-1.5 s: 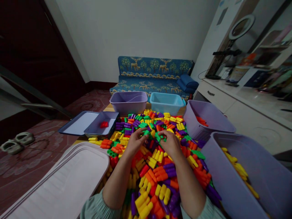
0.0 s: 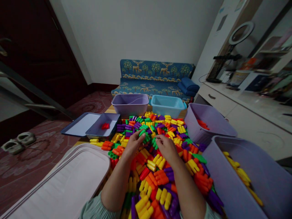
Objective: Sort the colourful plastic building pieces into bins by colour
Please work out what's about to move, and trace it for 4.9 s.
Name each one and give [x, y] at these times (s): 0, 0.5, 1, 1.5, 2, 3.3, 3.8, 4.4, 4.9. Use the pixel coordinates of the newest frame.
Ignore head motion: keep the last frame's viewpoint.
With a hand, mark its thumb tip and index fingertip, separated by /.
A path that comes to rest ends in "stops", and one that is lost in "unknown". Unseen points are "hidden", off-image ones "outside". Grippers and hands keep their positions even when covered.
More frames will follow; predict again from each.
bunch of green building pieces: [144, 134] [146, 135] [150, 137] [152, 137] [158, 122] hidden hidden hidden hidden
left hand: [148, 133]/[146, 129] [150, 137]/[147, 130] [151, 138]/[149, 133] [153, 138]/[152, 131] [160, 121]/[161, 119] [147, 140]/[148, 128] [146, 136]/[151, 129] [148, 130]/[150, 131] [146, 128]/[144, 137]
right hand: [156, 140]/[153, 138] [160, 134]/[160, 131] [152, 140]/[153, 136] [152, 141]/[153, 135] [157, 122]/[156, 121] [156, 141]/[150, 129] [154, 139]/[155, 135] [154, 135]/[153, 130] [154, 135]/[153, 139]

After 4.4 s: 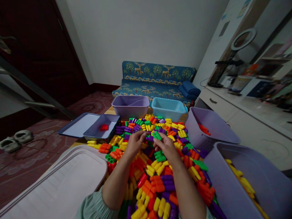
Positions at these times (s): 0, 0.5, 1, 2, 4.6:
purple building pieces: hidden hidden hidden [152, 136] [136, 105]
left hand: [148, 133]/[150, 134] [146, 132]/[143, 140] [147, 148]/[147, 145] [152, 138]/[148, 136] [136, 95]/[137, 96]
right hand: [154, 139]/[153, 134] [153, 139]/[153, 143] [164, 153]/[164, 150] [156, 133]/[157, 135] [135, 103]/[140, 102]

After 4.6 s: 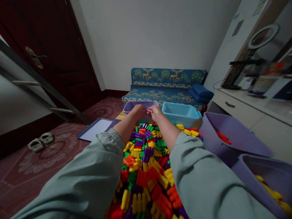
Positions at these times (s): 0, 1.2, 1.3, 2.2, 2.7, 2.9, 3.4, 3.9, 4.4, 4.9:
green building pieces: hidden hidden hidden [173, 152] [167, 155] [168, 153] [170, 147] hidden hidden hidden
left hand: [147, 101]/[148, 102] [148, 142]/[152, 137] [154, 144]/[156, 137] [159, 146]/[161, 139] [163, 145]/[160, 134] [157, 139]/[158, 133] [160, 146]/[161, 142] [159, 159]/[161, 154] [168, 147]/[167, 141] [144, 146]/[146, 142]
right hand: [146, 109]/[151, 108] [175, 148]/[172, 144] [176, 150]/[173, 145] [172, 154]/[171, 147] [169, 160]/[165, 155] [169, 157]/[166, 153] [169, 150]/[169, 149] [171, 148]/[175, 147] [170, 145]/[168, 139] [171, 147]/[171, 143]

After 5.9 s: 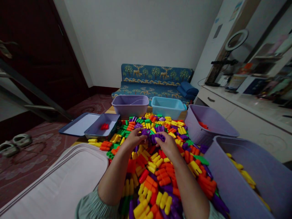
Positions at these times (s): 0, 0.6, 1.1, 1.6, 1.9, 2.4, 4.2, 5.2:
bunch of purple building pieces: [157, 138] [156, 132] [153, 134] [153, 137] [155, 135] [154, 135] [138, 104] hidden
right hand: [156, 138]/[155, 134] [157, 135]/[156, 132] [155, 133]/[155, 133] [151, 137]/[152, 134] [154, 134]/[155, 133] [154, 136]/[156, 134] [140, 99]/[142, 97] [158, 140]/[156, 134]

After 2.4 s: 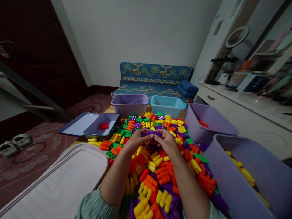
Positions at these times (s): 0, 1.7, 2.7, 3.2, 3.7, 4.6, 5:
bunch of purple building pieces: [153, 134] [137, 102] hidden hidden hidden hidden hidden
left hand: [156, 135]/[153, 133] [126, 91]/[131, 92] [149, 141]/[153, 133] [150, 142]/[153, 136] [157, 133]/[155, 131] [156, 135]/[153, 126] [155, 131]/[151, 130]
right hand: [153, 135]/[155, 133] [140, 98]/[141, 96] [158, 139]/[156, 133] [156, 142]/[154, 134] [156, 136]/[154, 129] [155, 136]/[154, 133] [156, 135]/[154, 131]

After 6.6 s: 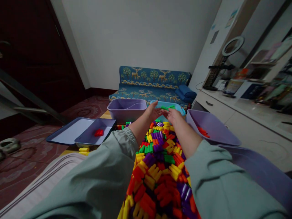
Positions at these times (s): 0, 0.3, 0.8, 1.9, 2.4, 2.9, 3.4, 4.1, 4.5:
left hand: [157, 101]/[159, 103] [158, 115]/[157, 113] [151, 154]/[149, 143] [146, 137]/[146, 133] [143, 136]/[144, 130] [140, 162]/[145, 152] [145, 158]/[149, 151] [137, 183]/[143, 166] [145, 159]/[148, 150]
right hand: [166, 107]/[168, 107] [167, 113]/[167, 113] [164, 151]/[163, 144] [152, 148]/[155, 132] [157, 147]/[157, 133] [178, 151]/[179, 144] [166, 159]/[166, 143] [157, 167]/[156, 152] [156, 161]/[156, 147]

